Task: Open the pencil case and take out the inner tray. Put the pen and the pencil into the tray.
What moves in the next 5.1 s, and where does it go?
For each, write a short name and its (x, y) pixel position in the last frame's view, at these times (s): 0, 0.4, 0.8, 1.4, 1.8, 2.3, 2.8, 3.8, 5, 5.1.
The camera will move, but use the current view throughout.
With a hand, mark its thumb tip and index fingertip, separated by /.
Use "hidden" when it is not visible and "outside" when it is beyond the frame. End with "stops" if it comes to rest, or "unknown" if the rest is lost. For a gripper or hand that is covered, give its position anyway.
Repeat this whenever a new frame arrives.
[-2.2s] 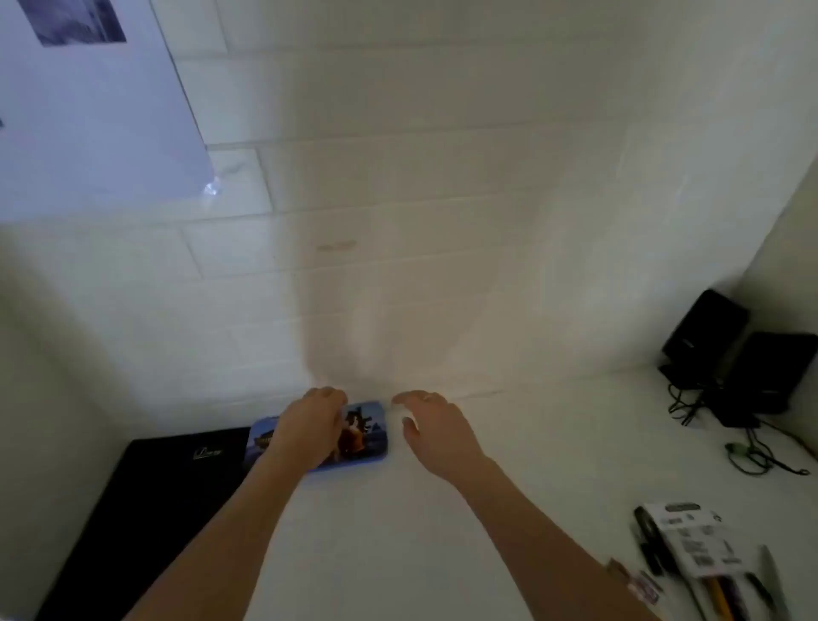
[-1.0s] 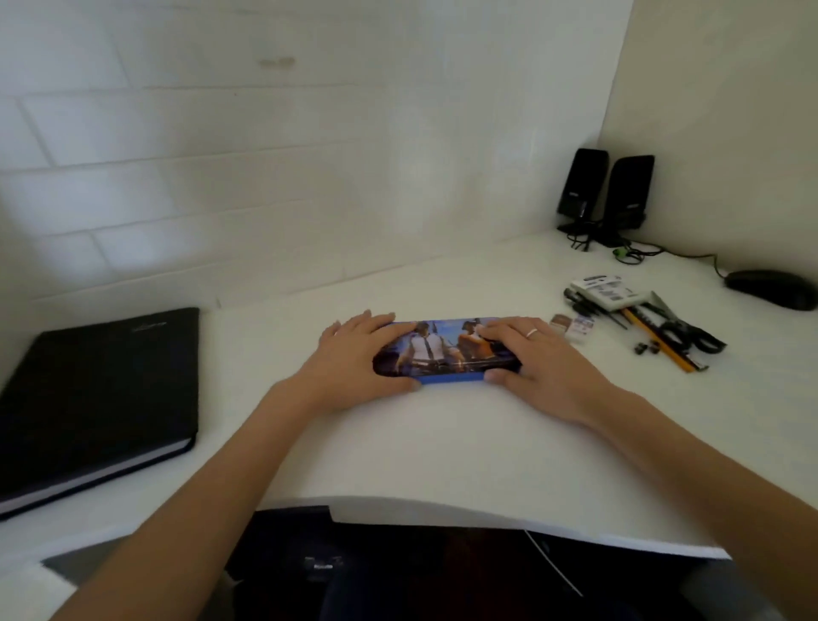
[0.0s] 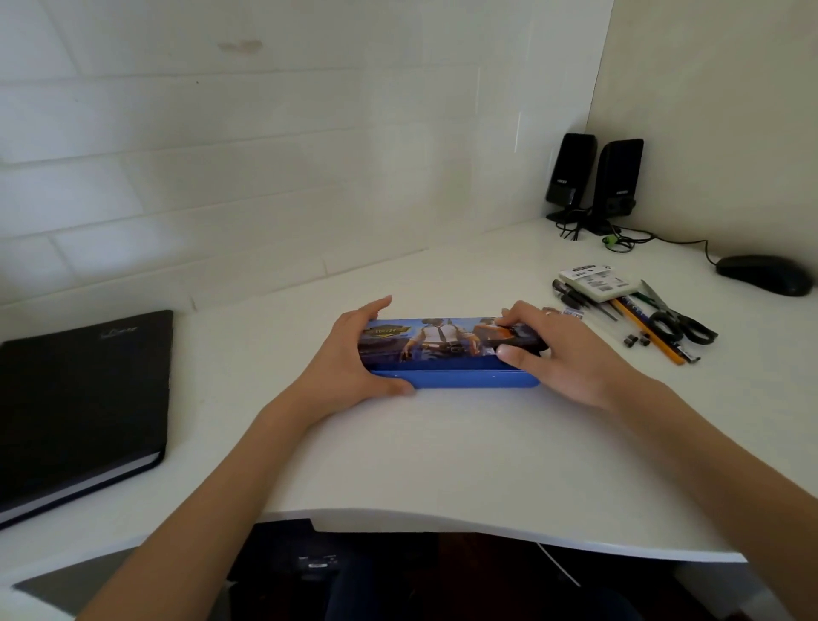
blue hinged pencil case: (450, 353) (445, 335) (446, 320) (446, 320) (446, 319) (429, 319) (417, 314) (408, 285) (429, 282) (429, 282)
blue inner tray: hidden (447, 336) (447, 336) (447, 336) (447, 336) (447, 336) (424, 325) (439, 331) (485, 370) (494, 368)
left hand: (412, 392)/(395, 299) (408, 386)/(362, 280) (418, 386)/(375, 277) (420, 375)/(396, 308) (418, 378)/(398, 314) (415, 369)/(372, 300) (408, 363)/(350, 294) (374, 335)/(374, 308) (452, 343)/(467, 338) (462, 341)/(476, 334)
right hand: (497, 346)/(498, 328) (498, 280)/(504, 281) (510, 284)/(519, 266) (521, 284)/(531, 244) (530, 289)/(531, 252) (465, 337)/(457, 324) (451, 345)/(449, 344) (478, 352)/(493, 353) (617, 308)/(643, 306) (608, 316)/(638, 314)

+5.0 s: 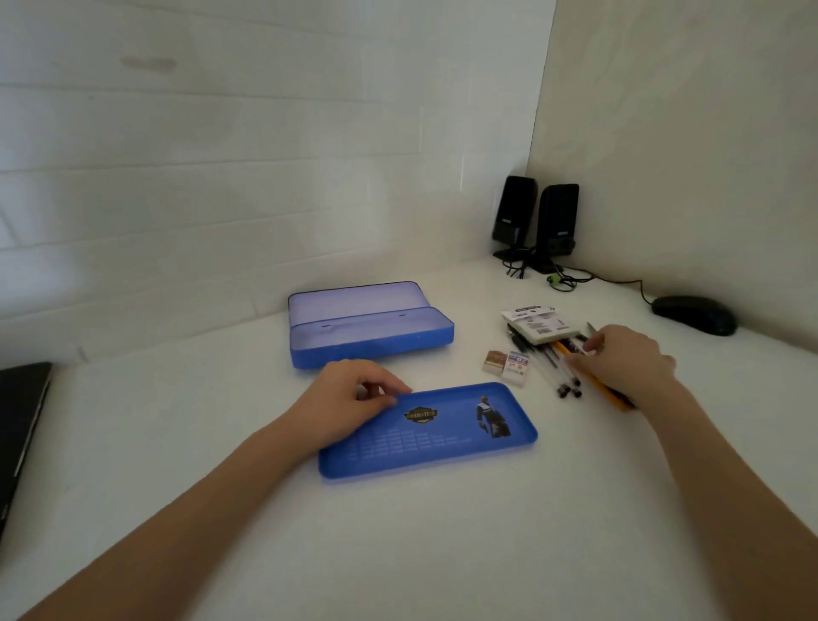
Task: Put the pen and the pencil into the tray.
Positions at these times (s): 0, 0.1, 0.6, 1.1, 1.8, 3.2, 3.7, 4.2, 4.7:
blue inner tray: (428, 430) (438, 427) (464, 428) (462, 421) (455, 425) stops
white pencil: hidden hidden (610, 403) (509, 369) (455, 399) stops
green pencil: hidden hidden hidden hidden hidden (574, 362) (571, 331) (449, 403) (454, 403)
blue patterned pencil: (604, 375) (604, 375) (604, 375) (604, 375) (604, 375) (604, 375) (604, 375) (604, 375) (585, 370)
left hand: (394, 396)/(410, 390) (404, 392)/(421, 385) (429, 385)/(445, 384) (393, 384)/(412, 376) (410, 394)/(424, 383) (411, 393)/(426, 383) (404, 392)/(424, 378) (389, 390)/(419, 380) (413, 399)/(428, 376)
right hand: (565, 351)/(589, 348) (556, 359)/(585, 357) (539, 357)/(579, 370) (503, 362)/(504, 368) (534, 325)/(533, 312) (564, 359)/(576, 356) (578, 323)/(575, 326) (467, 399)/(459, 397) (462, 364)/(494, 370)

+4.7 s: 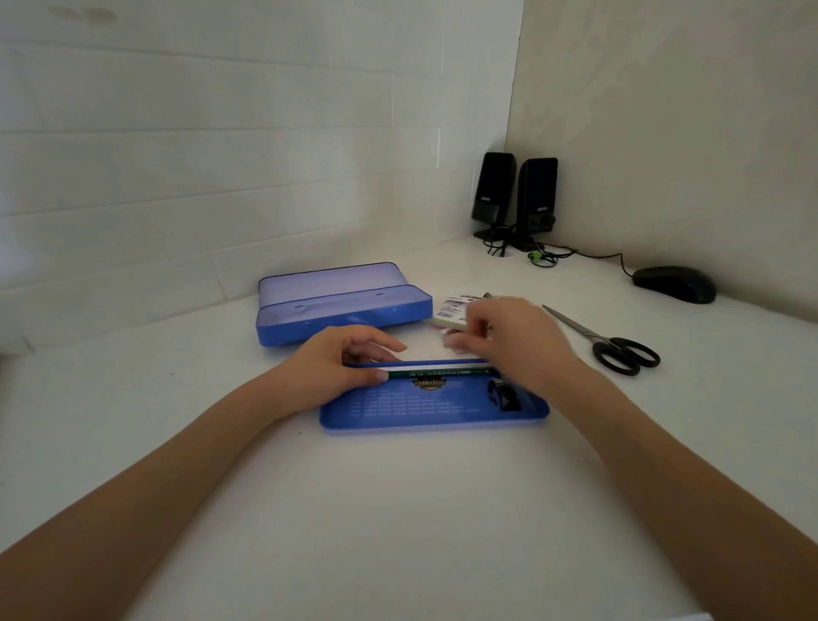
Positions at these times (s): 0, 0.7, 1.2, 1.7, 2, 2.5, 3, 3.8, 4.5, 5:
blue patterned pencil: (545, 334) (546, 334) (471, 305) (433, 367) (429, 382) (423, 377) stops
dark pencil: (546, 343) (546, 343) hidden hidden hidden hidden (542, 338) (473, 295) (418, 381) (424, 381)
left hand: (390, 375)/(405, 350) (390, 375)/(406, 355) (384, 376)/(401, 347) (364, 377)/(397, 350) (364, 369)/(397, 355) (392, 378)/(404, 359) (393, 373)/(403, 357) (385, 375)/(401, 356) (388, 374)/(400, 349) (389, 385)/(401, 353)
right hand: (440, 337)/(474, 341) (559, 327)/(569, 329) (480, 308)/(482, 313) (467, 368)/(459, 372) (454, 382)/(455, 382) (447, 340)/(466, 344) (537, 326)/(547, 330) (486, 295)/(479, 297) (426, 381)/(427, 378) (508, 303)/(506, 301)

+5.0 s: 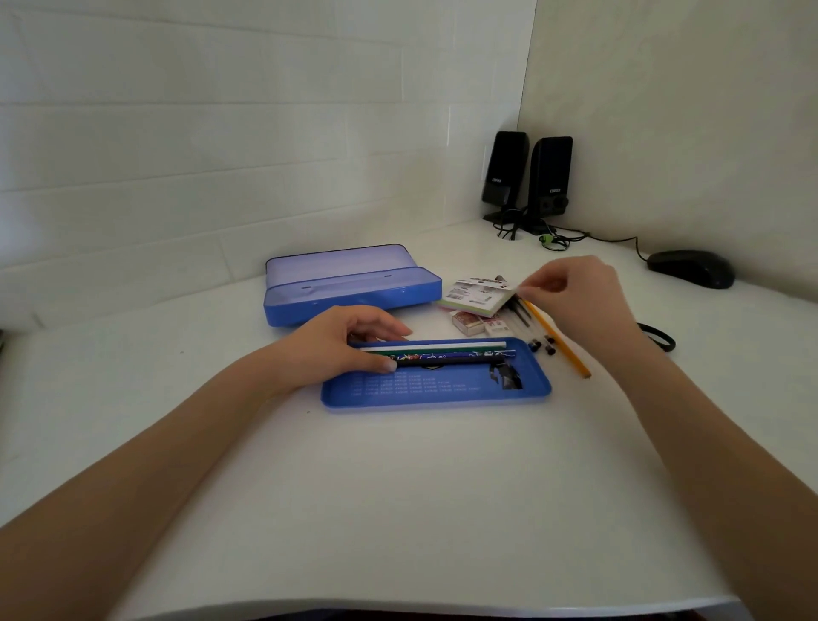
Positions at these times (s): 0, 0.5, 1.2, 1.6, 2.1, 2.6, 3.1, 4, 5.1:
orange pencil: (557, 338) (556, 332) (438, 316) (429, 350) (409, 371) (433, 367) stops
clear pen with black cap: hidden (528, 317) (528, 317) (528, 317) (528, 317) (528, 311) (528, 307) (430, 375) (422, 373)
right hand: (520, 285)/(518, 283) (550, 321)/(550, 321) (457, 319)/(444, 312) (453, 354)/(442, 353) (421, 374)/(416, 375) (449, 305)/(453, 308) (541, 312)/(545, 319) (474, 368)/(467, 366) (519, 284)/(526, 285)

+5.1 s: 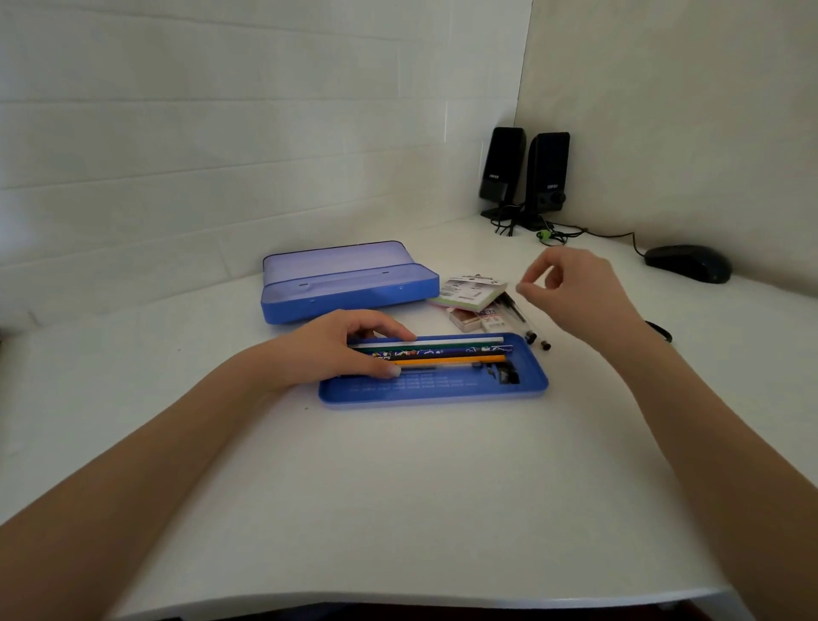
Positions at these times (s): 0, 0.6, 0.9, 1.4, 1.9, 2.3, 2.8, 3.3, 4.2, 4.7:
clear pen with black cap: (525, 323) (525, 316) (536, 280) (438, 357) (426, 377) (414, 376) stops
clear pen with black cap: (514, 320) (514, 320) (514, 320) (514, 320) (514, 320) (514, 320) (514, 320) (523, 308) (425, 334) (419, 376)
left hand: (405, 370)/(422, 338) (403, 359)/(418, 337) (402, 358)/(418, 336) (397, 361)/(415, 338) (400, 357)/(417, 336) (403, 377)/(419, 339) (406, 376)/(421, 341) (405, 376)/(420, 340) (404, 370)/(418, 332) (391, 332)/(415, 334)
right hand: (516, 279)/(523, 280) (533, 321)/(537, 315) (537, 290)/(539, 286) (469, 368)/(461, 366) (448, 381)/(442, 374) (431, 366)/(439, 359) (499, 316)/(517, 322) (533, 324)/(546, 333) (470, 317)/(462, 336) (464, 365)/(476, 365)

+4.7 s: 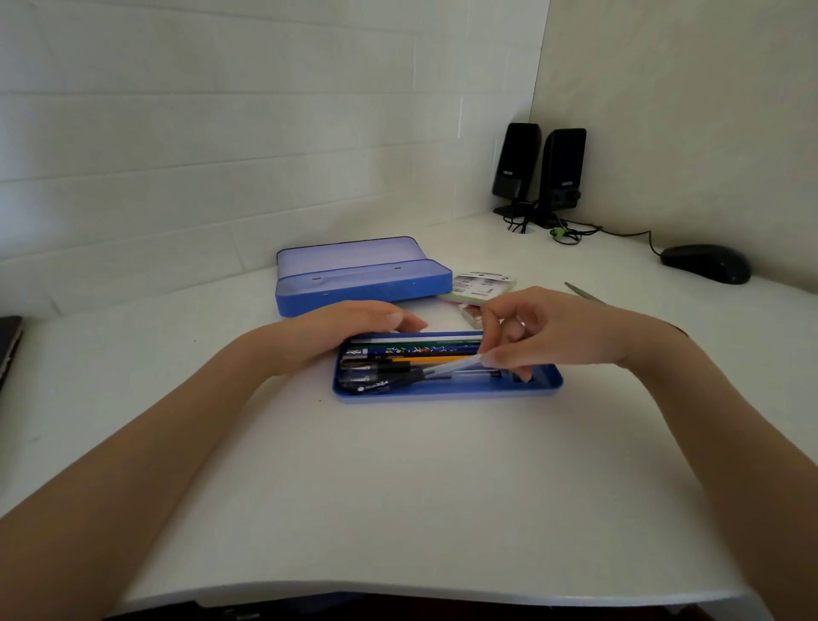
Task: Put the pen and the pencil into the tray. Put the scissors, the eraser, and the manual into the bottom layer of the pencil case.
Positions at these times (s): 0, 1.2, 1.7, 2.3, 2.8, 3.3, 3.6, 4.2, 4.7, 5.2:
blue hinged pencil case: (362, 275) (362, 275) (362, 275) (362, 275) (362, 275) (362, 275) (362, 275) (365, 273) (408, 244) (463, 282)
blue inner tray: (447, 365) (447, 365) (447, 365) (447, 365) (447, 365) (447, 365) (447, 365) (444, 359) (449, 305) hidden
clear pen with black grip: hidden (529, 311) (497, 271) (452, 386) (454, 386) (454, 386) (454, 386) (450, 380) hidden hidden
left hand: (404, 327)/(428, 329) (404, 384)/(433, 333) (404, 385)/(432, 334) (402, 380)/(431, 336) (406, 386)/(432, 336) (412, 379)/(433, 339) (416, 354)/(432, 335) (349, 297)/(344, 281) (380, 292)/(375, 284) (425, 331)/(419, 325)
right hand: (478, 361)/(490, 361) (539, 317)/(536, 311) (515, 287)/(505, 281) (478, 386)/(457, 381) (462, 381)/(484, 383) (469, 323)/(480, 318) (472, 324)/(458, 298) (457, 390)/(428, 320) (479, 312)/(476, 281) (546, 250)/(534, 256)

